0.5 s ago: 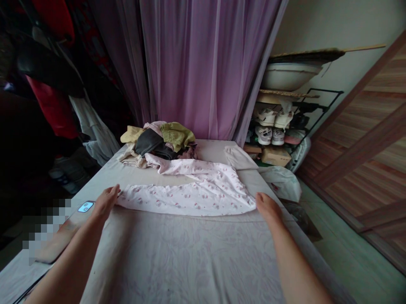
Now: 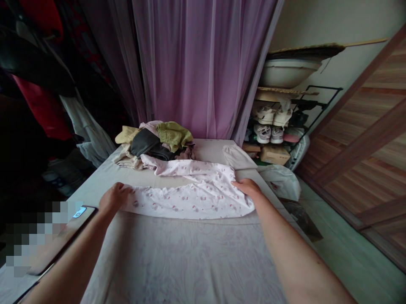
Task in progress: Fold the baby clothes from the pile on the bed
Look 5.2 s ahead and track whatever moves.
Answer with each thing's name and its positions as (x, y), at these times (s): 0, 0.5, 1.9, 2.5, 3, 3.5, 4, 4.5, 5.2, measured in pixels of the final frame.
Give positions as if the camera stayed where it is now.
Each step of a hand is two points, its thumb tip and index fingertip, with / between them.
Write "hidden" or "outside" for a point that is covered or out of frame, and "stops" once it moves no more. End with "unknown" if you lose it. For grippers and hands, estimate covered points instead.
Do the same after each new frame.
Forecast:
left hand: (130, 187)/(126, 190) (125, 189)/(119, 184) (123, 190)/(124, 194) (123, 189)/(122, 196) (120, 194)/(122, 195) (123, 195)/(122, 197) (120, 193)/(119, 198) stops
right hand: (232, 183)/(237, 189) (235, 179)/(235, 176) (196, 202)/(195, 192) (196, 202)/(195, 191) (208, 195)/(209, 191) (212, 197)/(211, 191) (228, 199)/(230, 191) (254, 194)/(256, 195) (240, 188)/(243, 191)

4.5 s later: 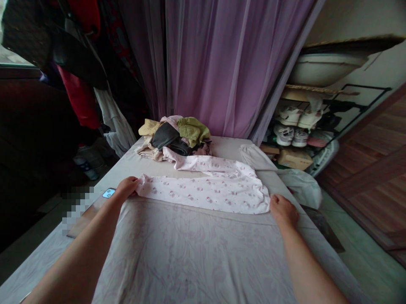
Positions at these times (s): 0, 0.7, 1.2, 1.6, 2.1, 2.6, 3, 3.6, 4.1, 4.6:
left hand: (144, 179)/(140, 185) (143, 179)/(141, 184) (140, 178)/(139, 184) (144, 178)/(141, 185) (143, 180)/(141, 184) (144, 179)/(141, 184) (142, 178)/(141, 182) (144, 181)/(141, 183) (142, 181)/(139, 180) (156, 194)/(157, 184)
right hand: (273, 195)/(274, 197) (257, 188)/(260, 191) (274, 187)/(276, 190) (264, 186)/(262, 193) (273, 200)/(263, 193) (263, 195)/(261, 195) (272, 197)/(270, 198) (266, 194)/(266, 196) (246, 194)/(243, 188) (225, 197)/(222, 196)

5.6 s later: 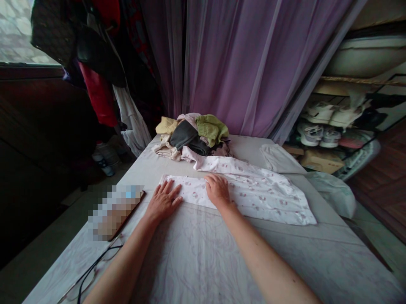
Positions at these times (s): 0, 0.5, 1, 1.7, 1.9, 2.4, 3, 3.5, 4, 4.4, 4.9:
left hand: (181, 197)/(181, 186) (181, 197)/(179, 184) (180, 196)/(178, 184) (214, 210)/(215, 204) (214, 207)/(215, 205) (224, 212)/(227, 209) (243, 214)/(245, 213) stops
right hand: (207, 184)/(203, 178) (192, 199)/(191, 186) (236, 215)/(230, 206) (246, 213)/(243, 216) (246, 214)/(243, 216) (274, 219)/(270, 217) (291, 219)/(286, 220) (292, 222)/(287, 219) (298, 223)/(293, 226) (298, 226)/(294, 229) (310, 223)/(303, 222)

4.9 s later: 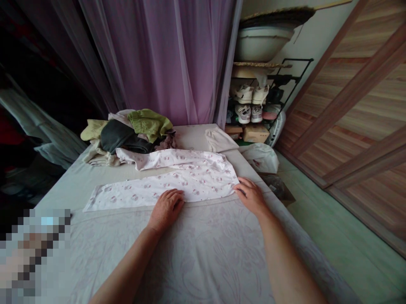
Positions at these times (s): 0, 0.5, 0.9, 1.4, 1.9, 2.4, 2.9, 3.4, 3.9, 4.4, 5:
left hand: (182, 202)/(183, 202) (183, 202)/(183, 205) (190, 193)/(192, 189) (198, 192)/(195, 179) (199, 193)/(196, 179) (198, 191)/(196, 179) (221, 189)/(217, 175) (223, 190)/(218, 177) (226, 188)/(219, 176) (228, 191)/(225, 179) (221, 187)/(222, 180)
right hand: (237, 189)/(233, 190) (240, 191)/(237, 194) (223, 175)/(218, 175) (189, 166)/(190, 163) (192, 160)/(192, 159) (224, 162)/(224, 157) (211, 164)/(212, 157) (218, 156)/(219, 155) (221, 164)/(226, 162) (226, 160)/(231, 149) (232, 178)/(238, 167)

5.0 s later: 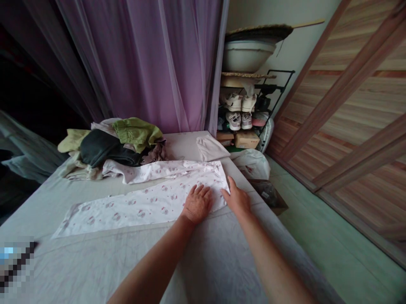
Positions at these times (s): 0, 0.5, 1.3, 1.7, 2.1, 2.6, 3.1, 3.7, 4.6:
left hand: (213, 200)/(214, 191) (198, 219)/(196, 201) (198, 219)/(197, 204) (198, 222)/(200, 205) (197, 225)/(195, 205) (189, 226)/(188, 206) (175, 227)/(174, 208) (111, 224)/(109, 212) (80, 208)/(78, 208)
right hand: (224, 189)/(230, 177) (226, 196)/(218, 192) (215, 208)/(212, 211) (203, 214)/(199, 204) (211, 209)/(210, 199) (200, 216)/(198, 204) (199, 215)/(198, 202) (212, 213)/(212, 202) (212, 214)/(211, 204)

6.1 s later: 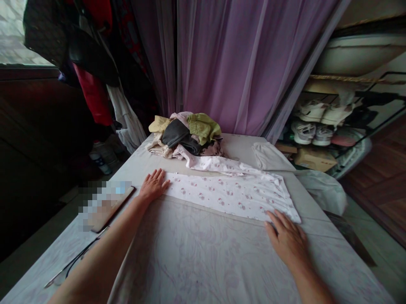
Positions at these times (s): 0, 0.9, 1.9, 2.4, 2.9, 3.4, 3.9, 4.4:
left hand: (168, 181)/(164, 171) (169, 181)/(167, 172) (167, 180)/(164, 171) (223, 199)/(224, 190) (260, 207)/(255, 193) (265, 211)/(260, 196) (285, 225)/(280, 208) (290, 234)/(287, 215)
right hand: (269, 223)/(266, 213) (202, 188)/(203, 178) (259, 205)/(260, 194) (265, 187)/(260, 184) (247, 175)/(251, 169) (248, 169)/(251, 168) (265, 178)/(268, 176) (267, 173)/(268, 169)

